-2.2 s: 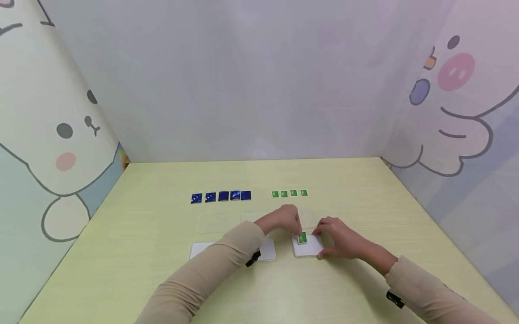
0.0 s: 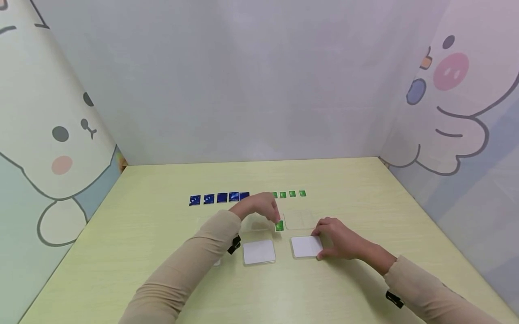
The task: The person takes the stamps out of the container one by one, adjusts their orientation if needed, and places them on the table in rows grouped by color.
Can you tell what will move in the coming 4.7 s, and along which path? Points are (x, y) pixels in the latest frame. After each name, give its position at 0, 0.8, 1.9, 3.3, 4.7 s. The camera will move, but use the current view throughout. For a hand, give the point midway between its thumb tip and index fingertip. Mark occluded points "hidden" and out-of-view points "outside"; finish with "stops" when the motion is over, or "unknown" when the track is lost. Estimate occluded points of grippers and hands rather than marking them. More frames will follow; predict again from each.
small green stamp: (279, 226) (274, 221) (270, 211) (265, 204) (265, 195)
left hand: (279, 225) (273, 220) (269, 210) (264, 201) (262, 190)

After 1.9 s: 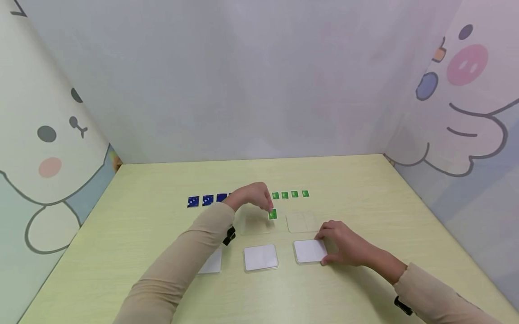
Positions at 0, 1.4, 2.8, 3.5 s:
small green stamp: (272, 214) (267, 206) (266, 196) hidden
left hand: (271, 213) (266, 203) (263, 191) unknown

